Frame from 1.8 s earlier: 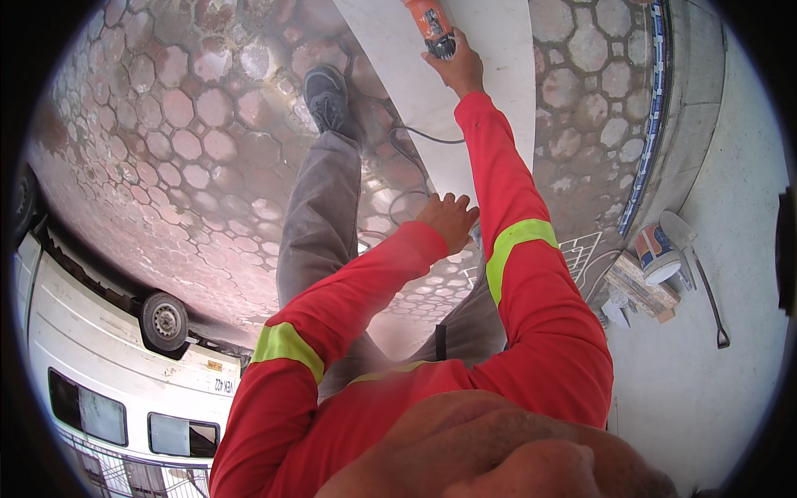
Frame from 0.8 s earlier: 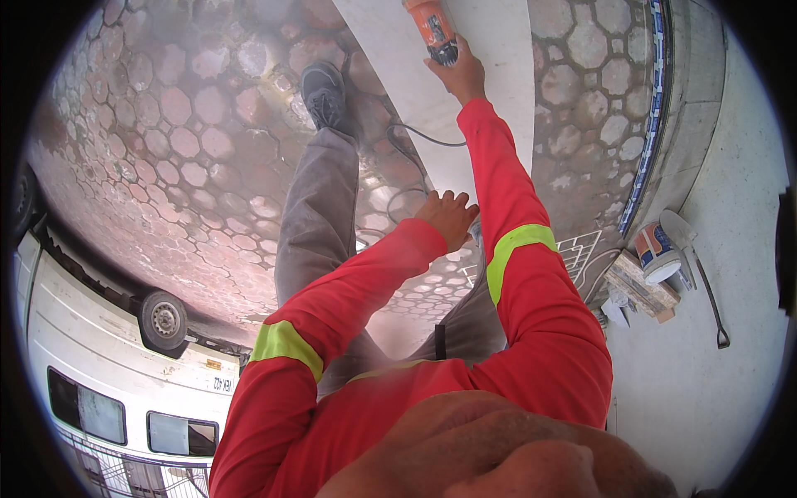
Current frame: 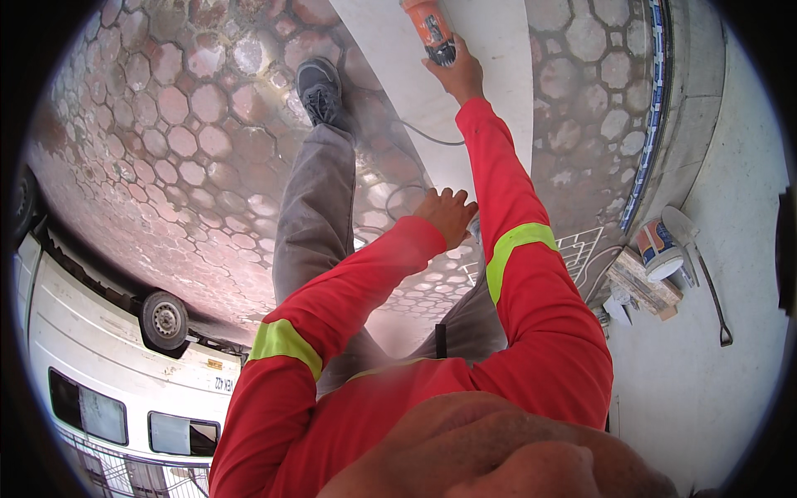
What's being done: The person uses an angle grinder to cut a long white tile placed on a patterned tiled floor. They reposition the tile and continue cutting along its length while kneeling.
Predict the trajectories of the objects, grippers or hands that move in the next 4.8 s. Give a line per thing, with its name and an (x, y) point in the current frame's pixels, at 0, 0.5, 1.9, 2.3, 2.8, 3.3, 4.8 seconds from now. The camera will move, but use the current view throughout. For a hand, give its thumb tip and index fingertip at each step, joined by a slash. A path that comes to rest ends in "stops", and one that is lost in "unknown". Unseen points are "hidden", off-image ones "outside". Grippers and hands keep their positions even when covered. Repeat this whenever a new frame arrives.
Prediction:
orange angle grinder: (430, 25) (436, 37) (445, 55) (448, 61) (456, 70) (457, 74) (467, 102)
left hand: (464, 234)/(471, 207) (467, 239)/(475, 214) (471, 246)/(476, 224) (475, 245)/(477, 224) (480, 245)/(481, 226) (480, 249)/(482, 229) (484, 255)/(487, 237)
right hand: (424, 62)/(451, 36) (430, 76)/(457, 50) (439, 91)/(465, 65) (443, 99)/(468, 74) (449, 107)/(473, 81) (451, 111)/(474, 86) (461, 138)/(483, 114)

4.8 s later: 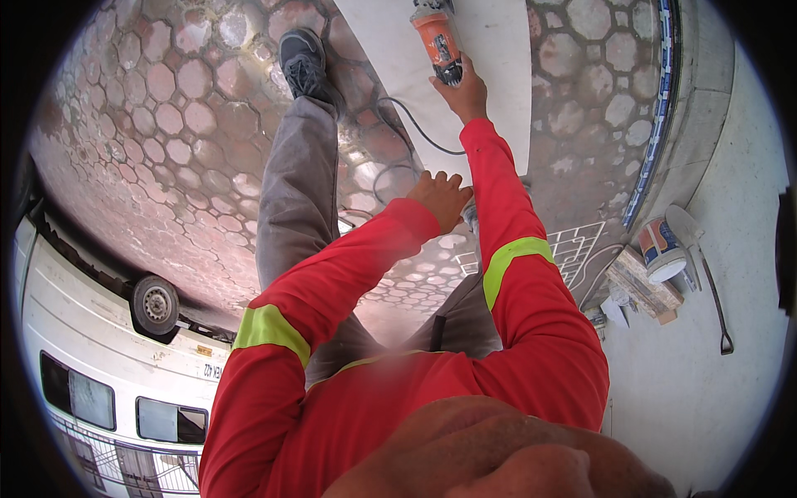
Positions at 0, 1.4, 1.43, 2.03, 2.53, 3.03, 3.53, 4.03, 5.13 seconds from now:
orange angle grinder: (437, 40) (448, 68) (449, 69) (454, 75) (458, 83) (461, 92) (461, 95) (545, 245) (510, 223)
left hand: (457, 219)/(460, 196) (461, 230)/(463, 208) (462, 230)/(463, 208) (463, 231)/(466, 210) (466, 233)/(468, 212) (468, 235)/(470, 215) (467, 236)/(468, 216) (471, 306)/(467, 284) (486, 312)/(487, 301)
right hand: (430, 80)/(458, 54) (442, 107)/(467, 82) (443, 108)/(468, 83) (447, 114)/(472, 89) (452, 122)/(476, 97) (455, 130)/(477, 107) (454, 132)/(477, 109) (534, 276)/(562, 252) (501, 243)/(521, 227)

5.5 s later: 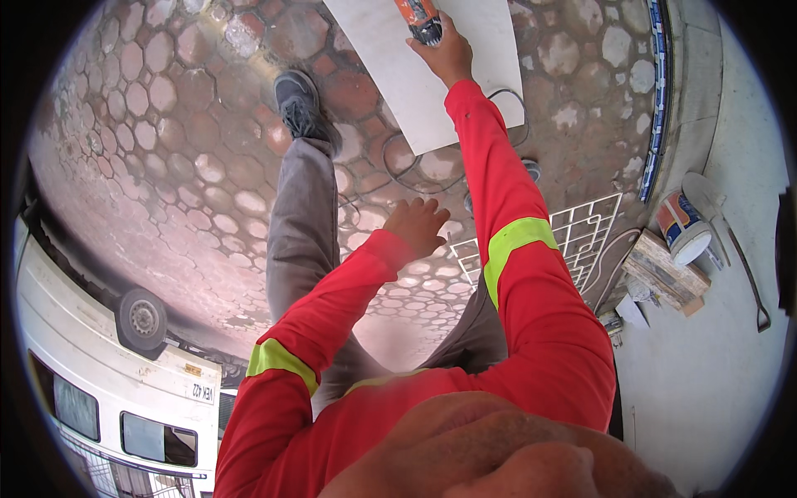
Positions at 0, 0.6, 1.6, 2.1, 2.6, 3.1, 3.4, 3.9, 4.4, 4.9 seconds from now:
orange angle grinder: (417, 11) outside outside outside (411, 1) (413, 8) (414, 10) (418, 15) (422, 21) (427, 28)
left hand: (438, 242)/(440, 219) (435, 231)/(435, 209) stops
right hand: (406, 41)/(436, 12) (399, 26)/(428, 0) (395, 21)/outside (396, 22)/outside (399, 27)/outside (402, 35)/(431, 11) (402, 38)/(431, 14) (408, 44)/(436, 19) (412, 52)/(441, 27) (420, 62)/(447, 37)

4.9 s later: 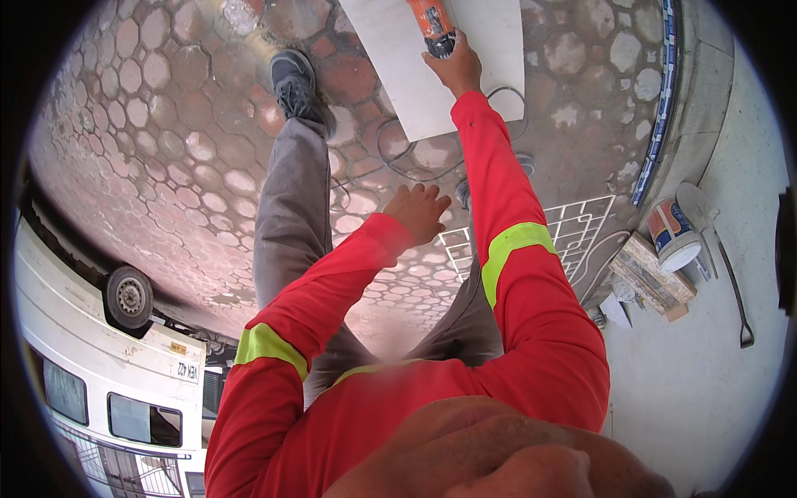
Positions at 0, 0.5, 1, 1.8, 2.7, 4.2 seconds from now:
orange angle grinder: (432, 19) (434, 20) (435, 28) (441, 38) (449, 52) (459, 73)
right hand: (422, 54)/(452, 30) (424, 57)/(454, 33) (426, 64)/(455, 41) (433, 75)/(461, 52) (442, 90)/(468, 67) (453, 111)/(479, 88)

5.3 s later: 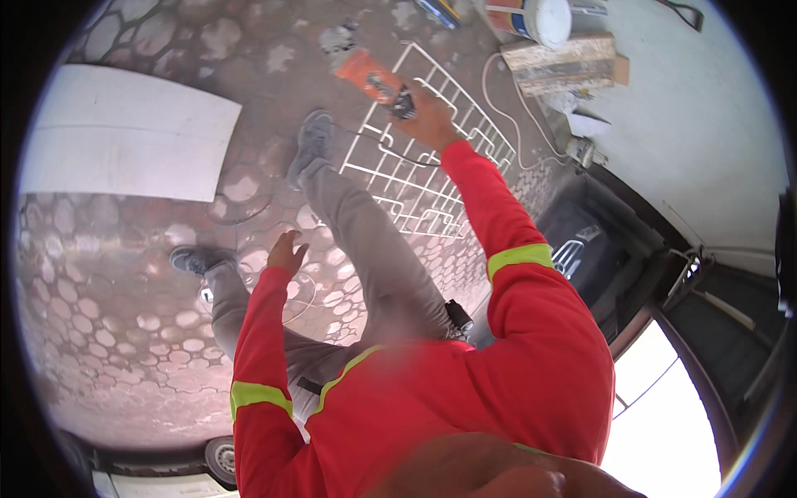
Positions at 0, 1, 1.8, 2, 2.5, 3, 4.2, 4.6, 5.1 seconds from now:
orange angle grinder: (370, 77) (161, 220) (142, 218) (141, 218) (140, 217) (139, 217) (146, 217) stops
left hand: (304, 255)/(296, 244) (234, 288)/(230, 279) (222, 291)/(216, 281) stops
right hand: (386, 127)/(397, 90) (175, 235)/(171, 213) (155, 231)/(150, 211) unknown

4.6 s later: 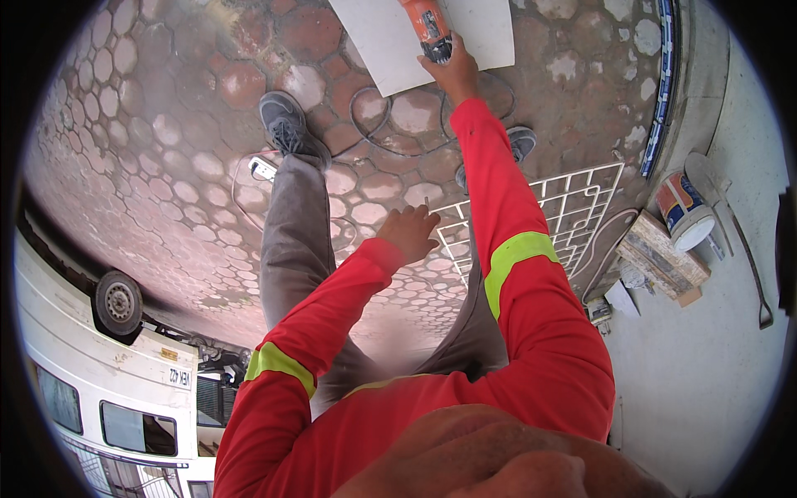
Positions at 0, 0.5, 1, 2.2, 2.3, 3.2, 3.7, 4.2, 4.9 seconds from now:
orange angle grinder: (427, 22) (429, 27) (438, 34) (659, 180) (664, 188) (516, 112) (447, 80) (434, 74) (434, 71)
left hand: (433, 244)/(432, 220) (437, 242)/(436, 220) (440, 243)/(440, 221) (555, 179)/(565, 143) (574, 178)/(589, 155) (437, 180)/(429, 166) (398, 94)/(390, 89) (387, 92)/(379, 87) (396, 84)/(384, 81)
right hand: (417, 58)/(449, 33) (421, 63)/(452, 37) (429, 69)/(457, 44) (627, 205)/(656, 192) (632, 213)/(660, 201) (511, 147)/(533, 121) (438, 105)/(461, 82) (424, 99)/(447, 78) (424, 95)/(447, 72)

